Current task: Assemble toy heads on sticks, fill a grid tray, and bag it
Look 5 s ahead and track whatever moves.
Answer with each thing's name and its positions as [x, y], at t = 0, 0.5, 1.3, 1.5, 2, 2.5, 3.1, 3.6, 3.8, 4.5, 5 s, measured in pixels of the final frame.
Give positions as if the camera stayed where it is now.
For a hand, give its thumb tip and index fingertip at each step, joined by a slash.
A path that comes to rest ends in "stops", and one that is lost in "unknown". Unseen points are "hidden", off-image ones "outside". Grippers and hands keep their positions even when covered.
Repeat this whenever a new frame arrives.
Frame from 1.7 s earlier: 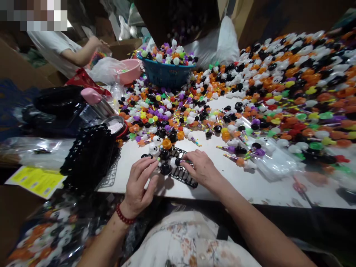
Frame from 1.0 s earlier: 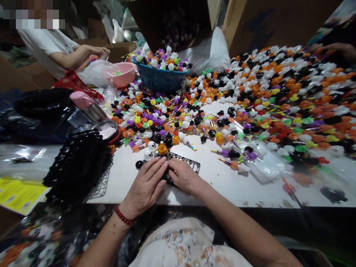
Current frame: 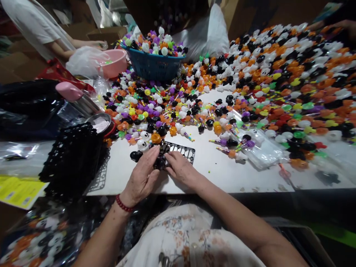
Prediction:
white skull toy stick: [181, 130] [181, 130] [181, 134] [178, 135] [172, 142] [179, 178] [171, 141] [171, 138] [171, 140] [165, 151] [164, 152]
left hand: [158, 171]/[161, 151] [157, 168]/[160, 149] [161, 164]/[164, 148] [163, 164]/[159, 145] [162, 164]/[163, 148] [159, 166]/[163, 150] [161, 166]/[164, 148] [161, 162]/[165, 150] [161, 162]/[165, 150] [161, 163]/[164, 148] [162, 162]/[168, 147]
right hand: [168, 167]/[162, 156] [166, 163]/[159, 154] [186, 136]/[184, 137] [180, 142]/[179, 146] [171, 153]/[171, 153] [188, 172]/[184, 170] [164, 151]/[166, 151] [162, 150]/[161, 149] [165, 153]/[165, 151] [167, 157]/[164, 152] [167, 157]/[163, 158]

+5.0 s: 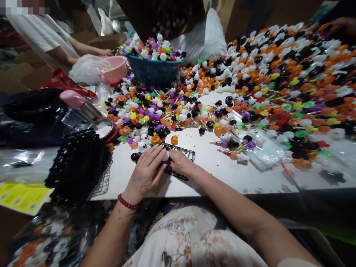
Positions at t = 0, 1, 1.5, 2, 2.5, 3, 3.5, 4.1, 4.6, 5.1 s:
white-headed toy stick with orange collar: [238, 156] [235, 150] [197, 153] [198, 155] [187, 155] [181, 141] [177, 142] [170, 143] hidden hidden
left hand: [164, 166]/[169, 150] [194, 186]/[199, 176] [187, 163]/[187, 163] [191, 169]/[185, 167] [186, 169]/[182, 168] [172, 182]/[177, 181] [152, 154]/[157, 146] [156, 154]/[162, 142] [160, 155]/[168, 139] [160, 154]/[166, 140]
right hand: [168, 160]/[164, 161] [226, 153]/[223, 153] [199, 165]/[198, 159] [184, 164]/[187, 159] [181, 165]/[182, 161] [175, 151]/[176, 152] [181, 151]/[179, 152] [166, 143]/[169, 145] [162, 139]/[163, 150] [207, 142]/[212, 139]

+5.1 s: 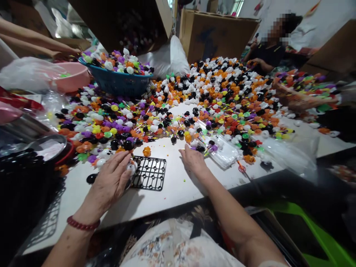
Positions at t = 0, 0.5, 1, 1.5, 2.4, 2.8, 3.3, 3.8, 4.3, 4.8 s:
black plastic grid tray: [145, 173] [145, 174] [142, 176] [143, 175] [143, 177] [142, 177] [143, 178] [142, 180] [142, 174] [143, 174]
black-headed toy stick with purple collar: [197, 149] [174, 153] [149, 161] [150, 164] [144, 155] [140, 156] [136, 160] stops
white ghost toy stick with orange collar: hidden hidden hidden hidden hidden hidden hidden hidden [166, 135] [148, 147]
left hand: [129, 171]/[135, 155] [129, 172]/[134, 156] [129, 173]/[132, 157] [130, 173]/[134, 156] [129, 173]/[133, 155] [128, 173]/[132, 156] [130, 170]/[134, 154] [134, 170]/[138, 157] [133, 170]/[136, 157] [114, 166]/[123, 149]
right hand: [180, 152]/[184, 148] [178, 163]/[179, 159] [160, 167]/[159, 167] [160, 168]/[158, 165] [138, 166]/[139, 163] [139, 166]/[138, 163] [138, 168]/[136, 169] [139, 165]/[137, 163] [166, 140]/[162, 139] [155, 156]/[153, 156]

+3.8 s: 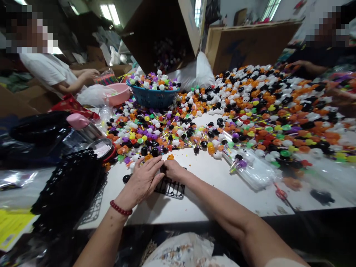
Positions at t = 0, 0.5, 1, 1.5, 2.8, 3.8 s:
black plastic grid tray: [167, 185] [167, 179] stops
white ghost toy stick with orange collar: hidden [190, 144] [174, 154] [170, 156] [167, 153] [174, 140]
left hand: [161, 174]/[166, 163] [161, 174]/[164, 163] [148, 169]/[155, 155] [125, 176]/[134, 163] [156, 166]/[163, 153] [157, 166]/[163, 154]
right hand: [164, 170]/[162, 168] [189, 149]/[186, 147] [179, 163]/[177, 164] [179, 163]/[176, 162] [168, 152]/[168, 156] [174, 154]/[175, 156]

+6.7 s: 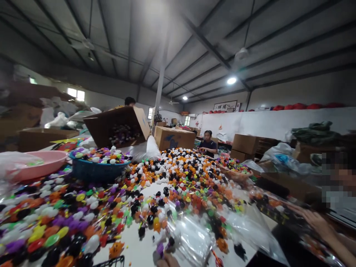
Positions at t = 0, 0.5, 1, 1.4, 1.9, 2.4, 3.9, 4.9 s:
black plastic grid tray: [110, 263] [110, 263] outside outside outside outside outside outside
white-headed toy stick with purple collar: [161, 247] [161, 247] [165, 243] [166, 244] outside outside outside outside

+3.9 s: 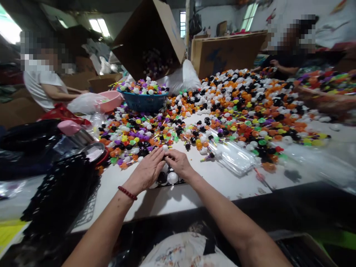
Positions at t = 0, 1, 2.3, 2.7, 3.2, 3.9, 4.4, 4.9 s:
black plastic grid tray: [171, 174] [178, 168] [177, 164] [178, 163] [179, 161] [177, 167] [174, 171] [174, 173]
white-headed toy stick with black collar: hidden [194, 158] [177, 158] [178, 159] hidden hidden hidden [166, 168]
white skull toy stick with orange collar: hidden [202, 152] [202, 152] [202, 152] [202, 152] [201, 150] [181, 157] [169, 158]
left hand: [164, 163]/[167, 152] [170, 177]/[174, 166] [172, 173]/[175, 158] [172, 173]/[176, 158] [176, 175]/[181, 161] [179, 177]/[177, 161] [171, 182]/[174, 169] [165, 177]/[169, 160]
right hand: [165, 158]/[161, 156] [188, 169]/[190, 168] [176, 168]/[174, 166] [176, 169]/[174, 167] [175, 174]/[173, 173] [206, 151]/[206, 147] [178, 168]/[178, 165] [168, 167]/[167, 164]

